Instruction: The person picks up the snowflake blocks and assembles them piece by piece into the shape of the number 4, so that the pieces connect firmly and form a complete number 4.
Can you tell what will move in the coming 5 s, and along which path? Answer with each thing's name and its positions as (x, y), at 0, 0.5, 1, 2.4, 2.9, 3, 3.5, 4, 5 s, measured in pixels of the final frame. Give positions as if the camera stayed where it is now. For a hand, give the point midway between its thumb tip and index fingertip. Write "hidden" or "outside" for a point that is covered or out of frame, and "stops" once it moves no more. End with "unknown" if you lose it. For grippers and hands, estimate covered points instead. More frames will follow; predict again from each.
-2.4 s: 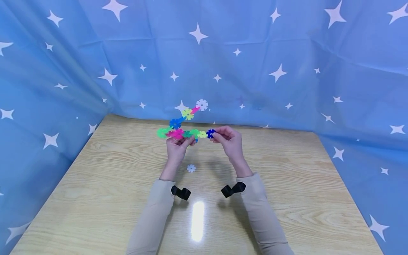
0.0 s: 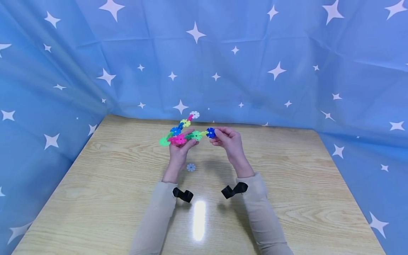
multicolored snowflake block assembly: (181, 140) (178, 139) (175, 138) (178, 138) (178, 138) (178, 138) (177, 138) (165, 137) (164, 138)
dark blue snowflake block: (211, 132) (207, 130) (203, 129) (205, 129) (205, 129) (205, 129) (203, 127) (191, 124) (191, 124)
white snowflake block: (191, 167) (191, 167) (190, 167) (198, 140) (197, 138) (197, 138) (195, 137) (183, 135) (182, 136)
left hand: (200, 134) (195, 133) (192, 132) (194, 131) (194, 131) (194, 131) (193, 131) (181, 128) (181, 129)
right hand: (219, 130) (204, 153) (195, 166) (206, 142) (204, 141) (203, 141) (201, 141) (191, 152) (187, 155)

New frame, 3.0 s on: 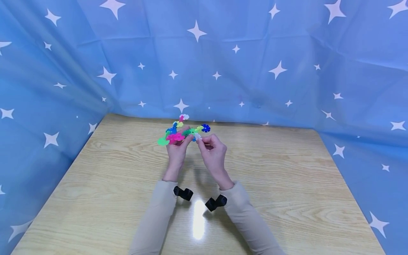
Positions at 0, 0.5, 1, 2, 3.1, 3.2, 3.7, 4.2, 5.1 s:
multicolored snowflake block assembly: (178, 137) (177, 137) (165, 136) (165, 137) (168, 135) (169, 136) (171, 136) (173, 135) (173, 132)
dark blue snowflake block: (206, 128) (204, 126) (192, 123) (192, 124) (194, 124) (195, 124) (197, 123) (201, 122) (205, 126)
white snowflake block: (198, 137) (196, 136) (184, 134) (183, 135) (186, 134) (186, 134) (189, 135) stops
blue snowflake block: hidden hidden (179, 154) (181, 154) (193, 141) stops
left hand: (195, 130) (194, 130) (182, 128) (182, 128) (184, 128) (185, 128) (187, 129) (190, 130) (193, 132)
right hand: (204, 140) (202, 140) (191, 151) (187, 155) (201, 143) (201, 143) (200, 143) stops

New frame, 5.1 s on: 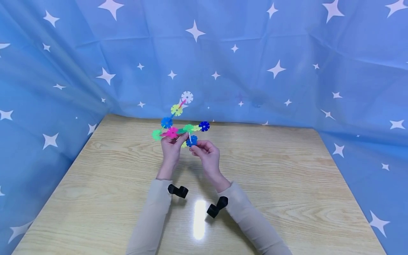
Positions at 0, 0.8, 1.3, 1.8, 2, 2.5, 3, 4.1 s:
yellow snowflake block: (184, 145) (184, 145) (186, 147) (189, 148) (196, 145) (208, 138) (193, 128) (186, 126)
left hand: (192, 132) (184, 134) (185, 134) (184, 134) (184, 135) (184, 136) (191, 135) (192, 136)
right hand: (197, 145) (189, 147) (188, 147) (196, 146) (203, 143) (216, 135) (202, 123) (192, 122)

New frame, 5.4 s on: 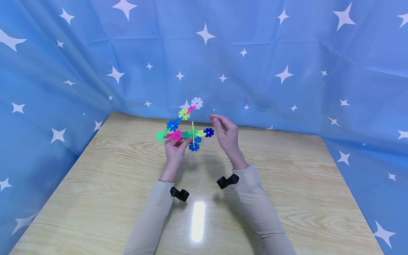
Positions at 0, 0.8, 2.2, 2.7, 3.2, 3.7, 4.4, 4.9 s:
multicolored snowflake block assembly: (177, 135) (174, 135) (177, 136) (182, 137) (185, 137) stops
dark blue snowflake block: (209, 132) (205, 132) (208, 133) (213, 135) (215, 136) (215, 137) (215, 140) (217, 140)
white snowflake block: (193, 140) (190, 140) (193, 141) (198, 142) (201, 143) stops
blue snowflake block: (194, 147) (191, 146) (194, 148) (198, 149) (201, 149) stops
yellow snowflake block: (193, 127) (190, 126) (193, 127) (198, 129) (202, 129) (201, 130) (202, 132) (204, 133)
blue snowflake block: (198, 140) (198, 139) (215, 136) (219, 122) (204, 118) (203, 120) (203, 124) (204, 124)
left hand: (195, 135) (192, 135) (195, 137) (200, 138) (203, 139) stops
right hand: (215, 119) (203, 140) (223, 135) (228, 121) (213, 117) (211, 117) (211, 123) (215, 125)

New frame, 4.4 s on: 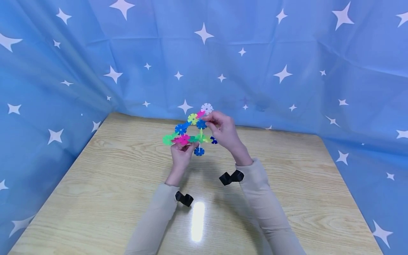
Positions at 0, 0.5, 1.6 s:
multicolored snowflake block assembly: (184, 140) (186, 138) (203, 153)
dark blue snowflake block: (214, 140) (216, 140) (231, 153)
white snowflake block: (200, 145) (200, 146) (216, 162)
blue snowflake block: (199, 152) (200, 152) (216, 169)
yellow snowflake block: (201, 132) (202, 133) (218, 147)
blue snowflake block: (201, 124) (203, 124) (219, 141)
right hand: (210, 123) (214, 125) (226, 153)

